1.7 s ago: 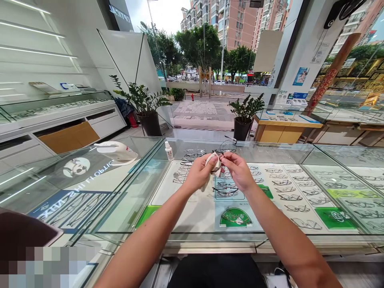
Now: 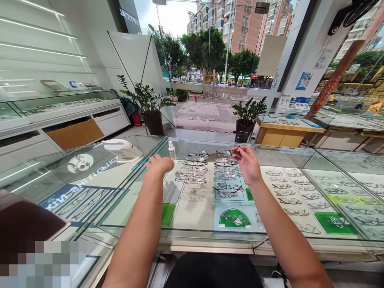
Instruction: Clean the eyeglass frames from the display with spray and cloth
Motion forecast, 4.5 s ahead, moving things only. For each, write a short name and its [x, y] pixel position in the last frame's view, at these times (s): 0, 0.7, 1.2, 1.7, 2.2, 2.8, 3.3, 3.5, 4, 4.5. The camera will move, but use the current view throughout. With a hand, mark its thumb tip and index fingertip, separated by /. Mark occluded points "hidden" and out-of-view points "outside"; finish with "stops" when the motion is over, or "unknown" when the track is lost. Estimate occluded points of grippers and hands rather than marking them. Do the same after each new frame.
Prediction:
beige cleaning cloth: [164, 173] [146, 174] stops
black round eyeglasses: [229, 154] [223, 152] [219, 156] [218, 155] [219, 152] [225, 111] [226, 115] stops
left hand: [173, 165]/[167, 160] [218, 161]/[216, 142] [217, 161]/[215, 145] [213, 155]/[201, 145] [214, 155]/[200, 144] [218, 120]/[202, 103] [219, 124]/[205, 108] [221, 125]/[206, 108] [222, 125]/[208, 108] [223, 126]/[210, 108]
right hand: [241, 149]/[240, 151] [228, 156]/[226, 160] [226, 159]/[224, 164] [227, 160]/[237, 146] [228, 159]/[236, 146] [239, 120]/[248, 109] [243, 125]/[250, 111] [244, 125]/[250, 112] [243, 127]/[248, 113] [243, 127]/[247, 114]

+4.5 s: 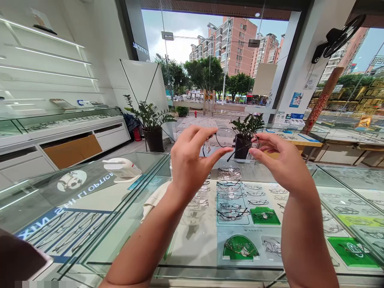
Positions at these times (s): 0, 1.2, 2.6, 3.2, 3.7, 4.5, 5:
black round eyeglasses: [235, 139] [233, 132] [232, 136] [229, 134] [229, 134] [229, 134] [234, 141]
left hand: [233, 150]/[220, 133] [222, 142]/[210, 124] [222, 148]/[210, 129] [217, 145]/[206, 123] [218, 146]/[207, 124] [219, 144]/[210, 125] [227, 152]/[223, 132]
right hand: [251, 148]/[253, 135] [252, 144]/[255, 128] [257, 139]/[254, 131] [260, 138]/[255, 133] [259, 137]/[255, 133] [260, 137]/[253, 130] [246, 145]/[243, 140]

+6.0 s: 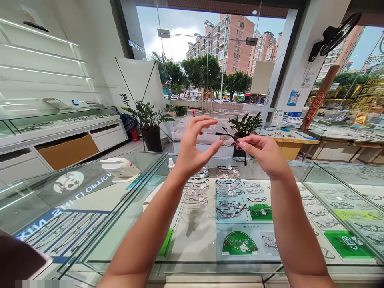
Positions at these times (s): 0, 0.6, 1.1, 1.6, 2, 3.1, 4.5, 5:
black round eyeglasses: [233, 141] [223, 135] [230, 169] [230, 185] [230, 191] [230, 202] stops
thin metal eyeglasses with tag: hidden hidden hidden hidden hidden [235, 189] [232, 176] [224, 171]
left hand: [223, 144]/[219, 126] [229, 144]/[228, 148] [226, 167]/[225, 170] [226, 184]/[226, 186] [228, 189]/[228, 191] [231, 196]/[232, 197] [229, 172]/[226, 175] [223, 174]/[221, 176]
right hand: [239, 143]/[236, 144] [228, 148]/[223, 146] [255, 139]/[254, 143] [253, 168]/[253, 172] [253, 169]/[253, 174] [252, 169]/[253, 176] [252, 168]/[252, 174] [230, 180]/[228, 179]

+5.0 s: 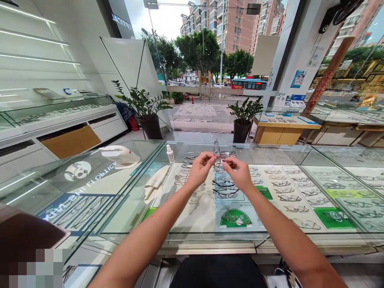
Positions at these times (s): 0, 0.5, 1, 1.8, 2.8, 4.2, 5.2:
small white spray bottle: [170, 154] [170, 154] [170, 154] [170, 154] [170, 154] [178, 151] [202, 164]
thin metal eyeglasses with tag: [218, 156] [221, 156] [225, 155] [223, 154] [223, 155] [230, 152] [217, 161]
left hand: [217, 158]/[215, 161] [218, 160]/[217, 162] [216, 160]/[217, 162] [217, 159]/[217, 161] [217, 159]/[217, 162] [180, 156]/[178, 154] [206, 152]/[206, 166]
right hand: [223, 164]/[222, 163] [221, 165]/[221, 167] [247, 150]/[244, 151] [227, 162]/[222, 158] [219, 167]/[219, 158] [225, 161]/[225, 154] [217, 172]/[213, 167]

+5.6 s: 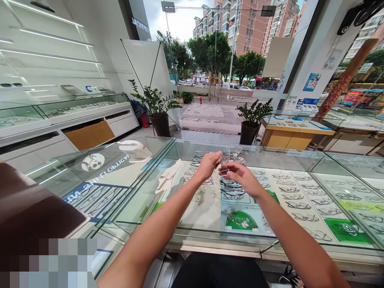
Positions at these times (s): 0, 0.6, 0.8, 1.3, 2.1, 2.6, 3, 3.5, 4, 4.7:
beige cleaning cloth: [169, 178] [169, 178] [169, 178] [169, 178] [169, 178] [173, 169] [176, 164] [178, 159] [194, 164] [223, 173]
small white spray bottle: [216, 162] [219, 165] [218, 165] [199, 145] [172, 150] [173, 150] stops
thin metal eyeglasses with tag: [229, 162] [238, 157] [238, 157] [241, 153] stops
left hand: [221, 152]/[217, 165] [228, 163]/[221, 171] [226, 161]/[219, 170] [204, 147]/[202, 149] [175, 155]/[172, 152] [176, 142]/[165, 135] unknown
right hand: [227, 173]/[223, 168] [235, 165]/[231, 158] [235, 164]/[231, 158] [241, 160]/[237, 154] [239, 161]/[235, 155] [241, 160]/[236, 154] [240, 161]/[235, 155] [240, 160]/[236, 155] stops

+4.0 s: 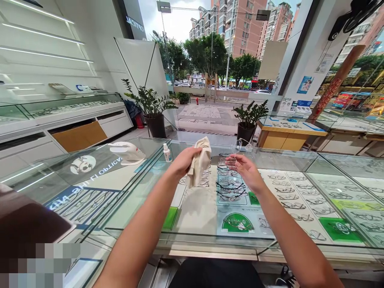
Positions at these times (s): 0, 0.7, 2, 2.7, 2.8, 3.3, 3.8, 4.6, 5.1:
beige cleaning cloth: [188, 166] [217, 175] [227, 178] [224, 177] [225, 177] [222, 178] [225, 177] [226, 175] [225, 181]
thin metal eyeglasses with tag: [236, 155] [234, 155] [233, 158] [230, 159] [231, 160] stops
right hand: [236, 163]/[231, 156] [238, 161]/[232, 156] [234, 167]/[229, 160] [232, 168]/[225, 161] [234, 165]/[227, 161] [231, 169]/[224, 164] [234, 166]/[228, 162] [231, 170]/[226, 160] [230, 173]/[225, 163]

